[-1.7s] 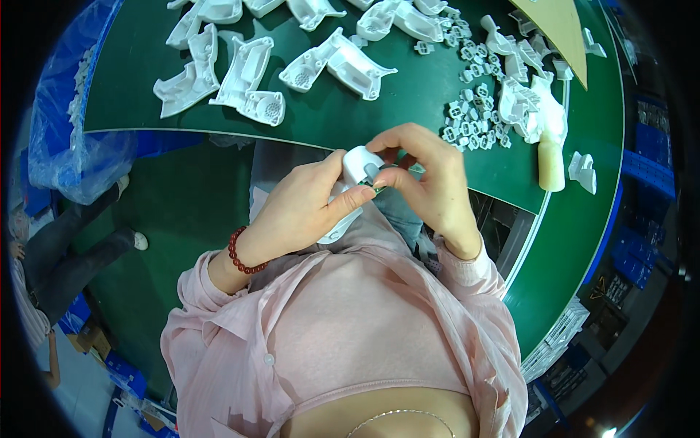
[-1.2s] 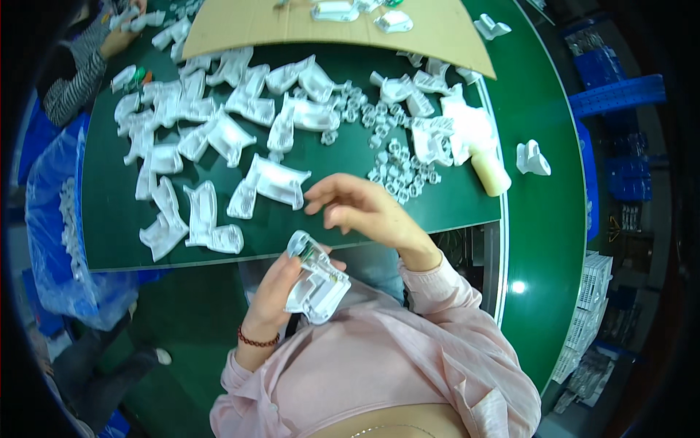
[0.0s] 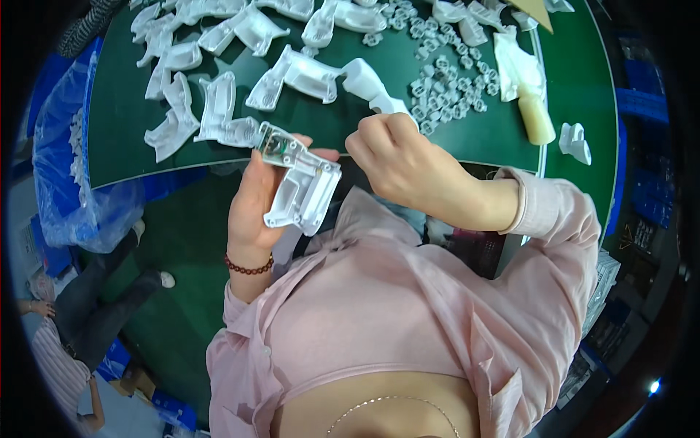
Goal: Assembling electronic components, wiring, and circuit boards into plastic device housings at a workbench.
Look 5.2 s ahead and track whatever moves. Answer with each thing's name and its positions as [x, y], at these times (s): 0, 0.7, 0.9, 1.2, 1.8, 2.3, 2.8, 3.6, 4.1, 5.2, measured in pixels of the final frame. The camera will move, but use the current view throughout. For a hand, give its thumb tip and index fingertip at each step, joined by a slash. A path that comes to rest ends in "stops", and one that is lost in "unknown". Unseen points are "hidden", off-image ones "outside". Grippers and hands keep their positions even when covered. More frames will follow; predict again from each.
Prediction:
white housing half with circuit board: [299, 181] [319, 184] [331, 173] [341, 166] [367, 159] [357, 163] [358, 178] [391, 167] [560, 150] [573, 177]
white housing cover half: [374, 90] [411, 94] [407, 148] [388, 164] [383, 157] [378, 159] [372, 170] [420, 169] [573, 153] [584, 178]
left hand: [248, 149]/[304, 136] [272, 159]/[307, 135] [312, 154]/[321, 127] [348, 163]/[329, 133] [363, 166]/[331, 132] [357, 193]/[324, 135] [358, 216]/[331, 141] [403, 198]/[395, 148] [400, 173]/[410, 124] [321, 46]/[328, 16]
right hand: [396, 151]/[399, 143] [421, 97]/[410, 68] [397, 145]/[399, 104] [367, 168]/[376, 128] [360, 163]/[367, 129] [355, 165]/[364, 136] [337, 185]/[352, 147] [477, 147]/[424, 116] [588, 164]/[586, 165] outside

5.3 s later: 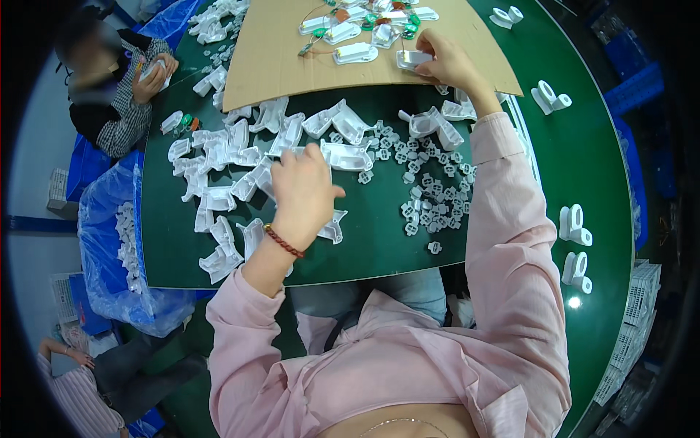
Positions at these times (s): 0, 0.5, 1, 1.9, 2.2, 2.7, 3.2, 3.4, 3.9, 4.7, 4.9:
white housing half with speaker grille: [339, 158] [317, 175] [320, 267] [327, 268] [326, 269] [323, 267] [317, 265] [317, 266] [341, 280] [334, 261] [325, 264]
white battery compartment with wired circuit boards: [413, 59] [479, 21] [379, 258] [359, 264] [357, 265] [352, 263] [342, 264] [343, 266] [346, 267] stops
assembled white device housing: hidden [176, 246] [176, 246] [176, 246] [176, 246] [176, 246] [176, 246] [176, 246] [309, 255] [567, 246] [550, 270]
left hand: [324, 181]/[319, 161] [292, 178]/[286, 152] [319, 274]/[328, 228] [325, 276]/[328, 236] [326, 276]/[328, 237] [321, 268]/[326, 236] [314, 264]/[315, 238] [314, 265]/[313, 241] [324, 271]/[320, 249] [327, 259]/[329, 236] [322, 260]/[327, 237]
right hand: [422, 66]/[419, 48] [499, 3]/outside [381, 273]/[383, 251] [358, 280]/[361, 257] [356, 278]/[359, 257] [348, 276]/[355, 256] [364, 262]/[371, 253] [398, 243]/[404, 220] [167, 285]/[129, 258] [582, 205]/[586, 198] [579, 201]/[588, 194]

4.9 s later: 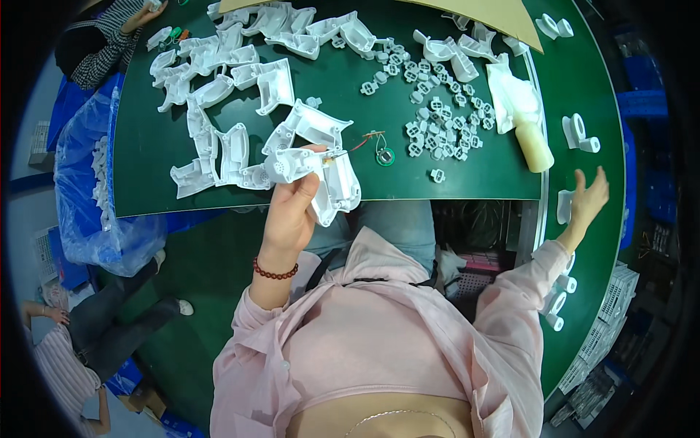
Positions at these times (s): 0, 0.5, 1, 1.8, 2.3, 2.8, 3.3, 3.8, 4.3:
white housing half with speaker grille: [317, 175] [313, 189] [342, 234] [356, 239] [351, 243] [346, 238] [348, 229] stops
white battery compartment with wired circuit boards: [343, 182] [339, 191] [358, 249] [359, 259] [358, 256] [353, 253] stops
left hand: [315, 169]/[323, 145] [311, 186]/[310, 158] [341, 232]/[348, 212] [351, 221]/[375, 229] [352, 218]/[373, 223] [346, 213]/[368, 218] [343, 214]/[367, 212] [351, 202]/[365, 213] [350, 200]/[365, 209]
right hand: [582, 171]/[592, 167] [386, 166]/[396, 149] [391, 150]/[398, 146] [383, 210]/[370, 201] [371, 217]/[364, 206] [367, 215]/[359, 204] [414, 179]/[397, 161] [376, 205]/[364, 194] [367, 204]/[359, 196]

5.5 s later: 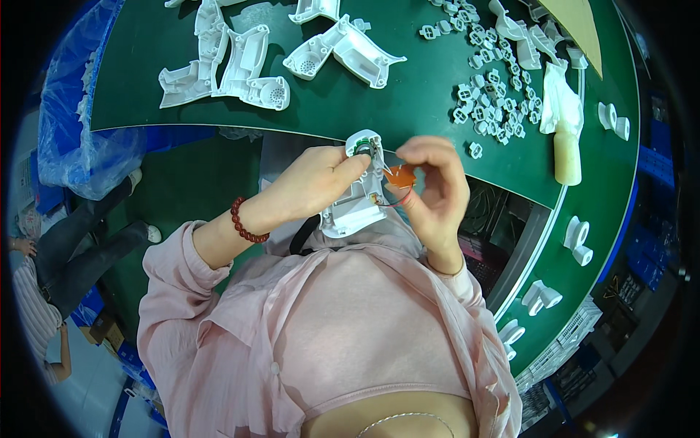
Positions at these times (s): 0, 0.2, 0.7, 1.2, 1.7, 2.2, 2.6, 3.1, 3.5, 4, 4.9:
white housing half with speaker grille: [359, 191] [360, 185] [364, 180] [370, 183] [368, 194] [373, 198] [374, 197] [377, 200] [373, 192] [370, 189] [366, 191]
white battery compartment with wired circuit boards: [357, 218] [359, 212] [365, 213] [363, 221] [362, 223] [365, 224] [367, 224] [379, 231] [381, 219] [376, 217] [373, 220]
left hand: [366, 158]/[351, 178] [365, 154]/[352, 174] [366, 155]/[359, 169] [373, 162]/[364, 173] [371, 168]/[363, 179] [375, 179]/[368, 181] [376, 181]/[370, 181] [389, 191]/[396, 172] [371, 149]/[398, 168] [379, 157]/[387, 157] [360, 151]/[387, 165]
right hand: [388, 180]/[409, 160] [399, 179]/[421, 164] [384, 180]/[410, 165] [391, 186]/[390, 172] [391, 192]/[389, 174] [389, 190]/[392, 182] [390, 186]/[390, 180] [388, 182]/[409, 158] [403, 175]/[409, 166] [398, 162]/[399, 158] [396, 154]/[399, 139]

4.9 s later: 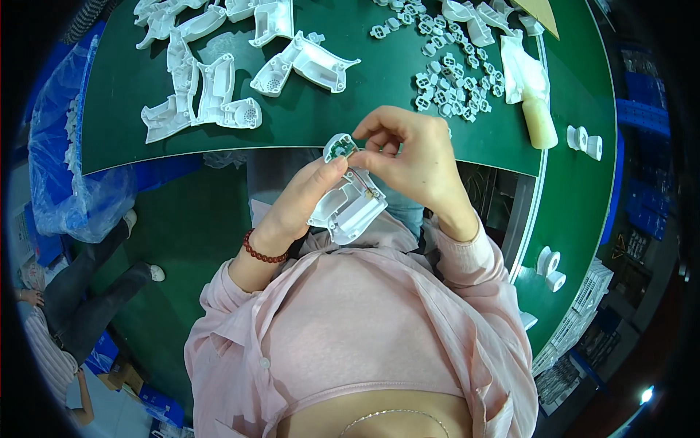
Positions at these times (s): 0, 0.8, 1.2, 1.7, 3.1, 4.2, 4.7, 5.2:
white housing half with speaker grille: [346, 193] [342, 190] [338, 181] [350, 183] [351, 190] [340, 171] [330, 152] [330, 149]
white battery compartment with wired circuit boards: [357, 219] [354, 214] [356, 203] [365, 206] [348, 225] [356, 195] [353, 169] [358, 170]
small gray plastic button: hidden hidden hidden hidden [374, 171] [329, 122] [295, 105] [302, 111]
white housing cover half: [467, 19] [467, 19] [467, 19] [467, 19] [467, 19] [462, 17] [481, 113] [387, 146]
left hand: [333, 156]/[362, 166] [347, 164]/[352, 161] [323, 129]/[368, 153] [339, 136]/[379, 155] [379, 193]/[374, 172] [331, 132]/[364, 143] [291, 116]/[342, 113] [304, 125]/[336, 107]
right hand: [367, 152]/[368, 138] [356, 151]/[365, 143] [471, 72]/[465, 63] [436, 47]/[431, 38] [375, 187]/[376, 162] [476, 33]/[495, 28] [468, 114]/[483, 69] [375, 150]/[399, 106]

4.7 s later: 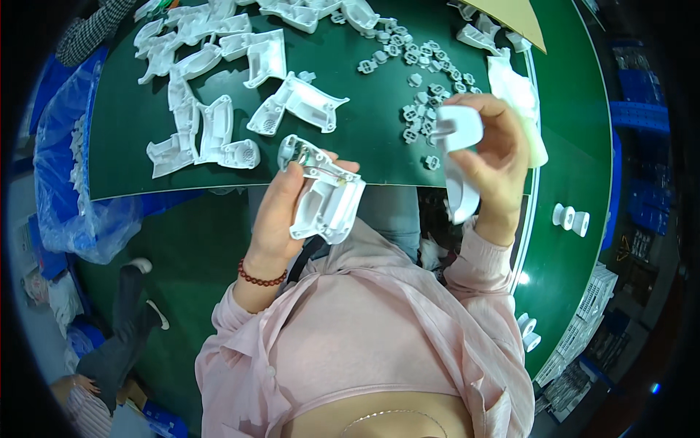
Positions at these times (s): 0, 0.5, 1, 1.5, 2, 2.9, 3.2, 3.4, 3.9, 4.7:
white housing half with speaker grille: [323, 191] [322, 190] [318, 194] [309, 189] [288, 199] [432, 202] [565, 202] [564, 213] stops
small gray plastic button: [287, 150] [293, 156] [286, 163] [329, 181] [347, 182] hidden hidden hidden hidden hidden
white housing cover half: [459, 153] [369, 194] [362, 201] [338, 190] [315, 191] [452, 204] [571, 202] [571, 212] stops
left hand: [283, 162]/[332, 154] [295, 173]/[325, 150] [282, 176]/[313, 143] [337, 195]/[313, 158] [380, 244]/[318, 163] [418, 223]/[425, 156] [420, 221]/[439, 173] [401, 214]/[425, 187] [391, 196]/[403, 181] [385, 209]/[389, 199]
right hand: [448, 153]/[463, 105] [360, 194]/[381, 152] [358, 202]/[383, 152] [353, 190]/[366, 154] [349, 192]/[372, 166] [501, 185]/[461, 166] [584, 216]/[581, 210] [579, 216]/[584, 227] [446, 188]/[444, 172] [423, 209]/[430, 194]

